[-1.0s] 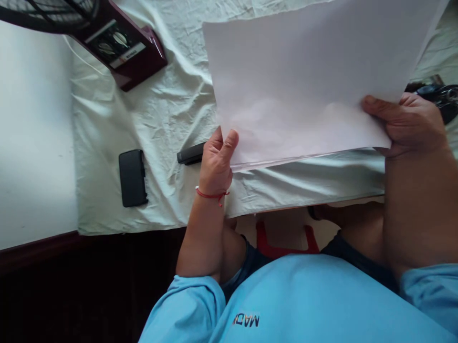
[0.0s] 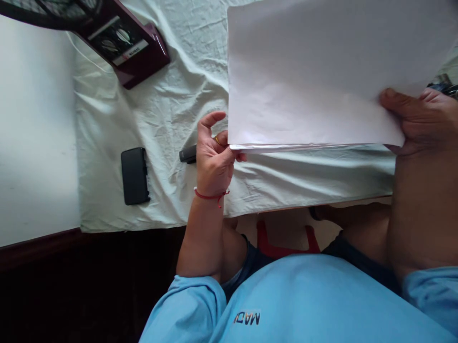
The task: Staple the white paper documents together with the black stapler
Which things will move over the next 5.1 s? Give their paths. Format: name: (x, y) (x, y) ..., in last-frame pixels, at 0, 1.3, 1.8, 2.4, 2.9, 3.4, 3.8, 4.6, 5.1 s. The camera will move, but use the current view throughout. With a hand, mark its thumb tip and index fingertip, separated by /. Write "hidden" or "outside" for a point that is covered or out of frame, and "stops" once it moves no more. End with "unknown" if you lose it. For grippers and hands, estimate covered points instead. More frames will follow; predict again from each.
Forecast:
stack of white paper sheets: (329, 76) (313, 88) (313, 111) (324, 96) (307, 96) (302, 91) (308, 97) (309, 109) (311, 91)
left hand: (248, 139)/(223, 117) (234, 127)/(231, 135) (241, 142)/(233, 135) (245, 139)/(242, 138) (237, 126)/(238, 125) (241, 145)/(233, 133) (245, 151)/(230, 139) (244, 134)/(242, 131) (211, 128)/(193, 127)

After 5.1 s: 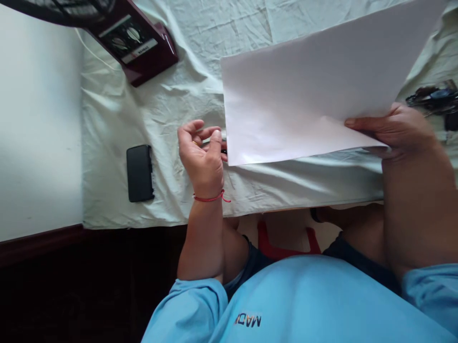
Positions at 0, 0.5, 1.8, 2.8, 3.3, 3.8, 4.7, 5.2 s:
stack of white paper sheets: (318, 93) (301, 101) (300, 99) (314, 94) (360, 88) (337, 93) (344, 75) (343, 61)
left hand: (220, 127)/(201, 125) (201, 134)/(201, 134) (223, 150)/(224, 144) (222, 124)/(227, 130) (266, 128)/(247, 115) (263, 129)/(261, 141) (275, 125)/(265, 136) (264, 117)/(260, 142)
right hand: (340, 126)/(348, 116) (322, 130)/(327, 119) (320, 130)/(326, 119) (335, 124)/(342, 112) (381, 117)/(389, 102) unknown

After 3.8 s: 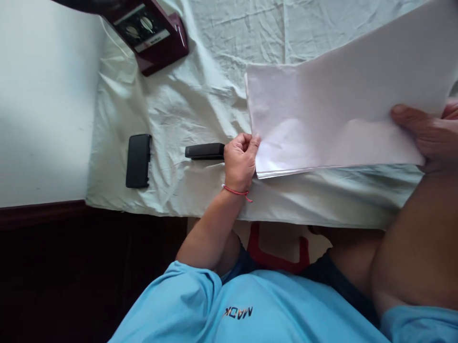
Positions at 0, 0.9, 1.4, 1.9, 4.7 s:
stack of white paper sheets: (343, 107) (352, 87) (351, 73) (358, 76) (347, 114)
left hand: (261, 134)/(257, 146) (272, 132)/(261, 141) (258, 124)/(254, 148) (258, 124)/(260, 135) (252, 146)/(245, 131)

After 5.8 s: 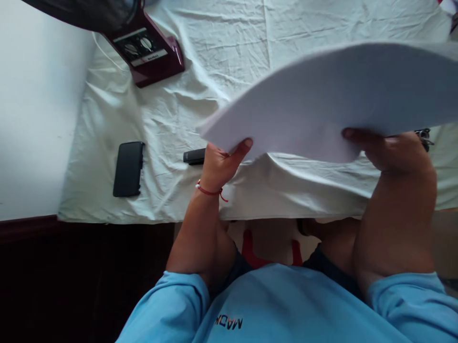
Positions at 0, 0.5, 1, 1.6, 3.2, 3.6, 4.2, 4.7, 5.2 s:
stack of white paper sheets: (322, 105) (306, 110) (310, 127) (311, 116) (286, 127) (286, 125) (317, 109) (310, 112) (322, 101)
black stapler: (195, 156) (195, 156) (195, 156) (195, 156) (216, 154) (211, 157) (189, 158) stops
left hand: (251, 140)/(247, 144) (241, 147)/(236, 134) (246, 144)/(242, 134) (249, 133)/(250, 139) (213, 144)/(222, 146) (216, 151)/(225, 136) (212, 128)/(213, 125) (242, 132)/(226, 153) (251, 136)/(238, 149)

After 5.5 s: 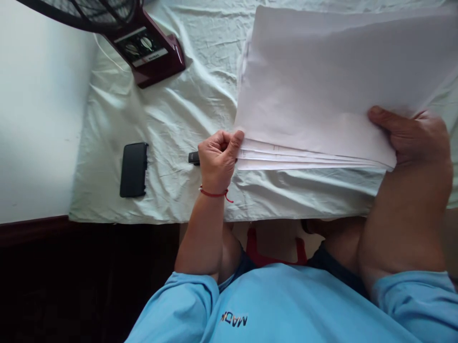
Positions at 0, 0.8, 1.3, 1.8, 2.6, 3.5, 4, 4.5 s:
stack of white paper sheets: (329, 91) (328, 78) (320, 97) (316, 105) (308, 117) (315, 127) (328, 113) (312, 113)
left hand: (249, 131)/(236, 152) (239, 128)/(232, 154) (234, 126)/(226, 153) (226, 126)/(227, 155) (236, 150)/(225, 130) (253, 152)/(247, 143) (254, 149)/(245, 153) (240, 140)/(242, 135)
right hand: (361, 112)/(374, 103) (367, 110)/(381, 100) (359, 119)/(375, 109) (360, 123)/(374, 113) (356, 139)/(373, 123) (345, 138)/(366, 126) (342, 141)/(358, 126) (347, 141)/(358, 127)

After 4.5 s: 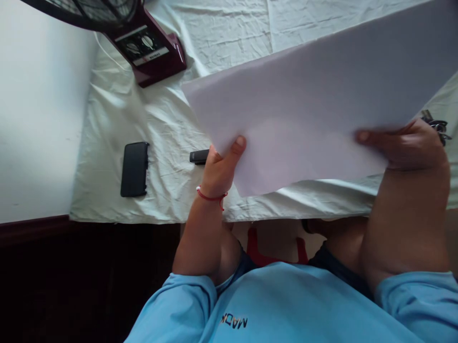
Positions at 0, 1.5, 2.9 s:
stack of white paper sheets: (315, 112) (320, 116) (296, 116)
black stapler: (200, 156) (200, 156) (218, 153)
left hand: (243, 139)/(244, 134) (254, 144)/(247, 155) (222, 139)/(219, 136)
right hand: (350, 140)/(361, 126) (347, 141)/(360, 124) (318, 140)/(325, 128)

